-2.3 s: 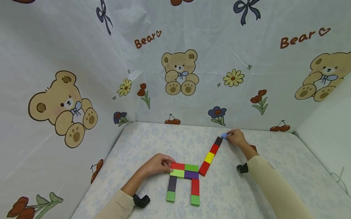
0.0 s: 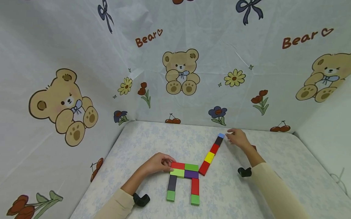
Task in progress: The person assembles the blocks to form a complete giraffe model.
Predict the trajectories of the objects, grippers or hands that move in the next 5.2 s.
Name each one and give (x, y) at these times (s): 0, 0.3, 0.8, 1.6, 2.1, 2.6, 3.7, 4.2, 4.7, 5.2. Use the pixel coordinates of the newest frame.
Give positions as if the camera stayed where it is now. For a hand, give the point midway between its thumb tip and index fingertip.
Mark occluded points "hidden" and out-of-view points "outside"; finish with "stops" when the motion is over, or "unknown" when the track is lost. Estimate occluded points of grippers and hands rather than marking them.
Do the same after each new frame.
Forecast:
brown trapezoid block: (254, 148) (254, 148) (254, 148) (254, 148) (251, 149) (251, 147) (237, 142) (234, 140) (232, 138) (231, 138)
right hand: (230, 134) (233, 134) (241, 135) (251, 139) (256, 144) (258, 150) (243, 144) (238, 143) (236, 140) (235, 139)

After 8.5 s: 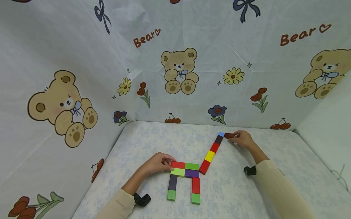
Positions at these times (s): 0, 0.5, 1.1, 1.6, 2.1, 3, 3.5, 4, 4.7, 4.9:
pink rectangular block: hidden hidden hidden hidden hidden hidden (151, 164) (153, 163) (158, 163) (159, 164)
left hand: (177, 167) (177, 167) (177, 167) (177, 167) (177, 167) (174, 163) (156, 157) (156, 162) (159, 165) (160, 166)
right hand: (234, 138) (244, 142) (234, 152) (220, 161) (208, 170) (200, 176) stops

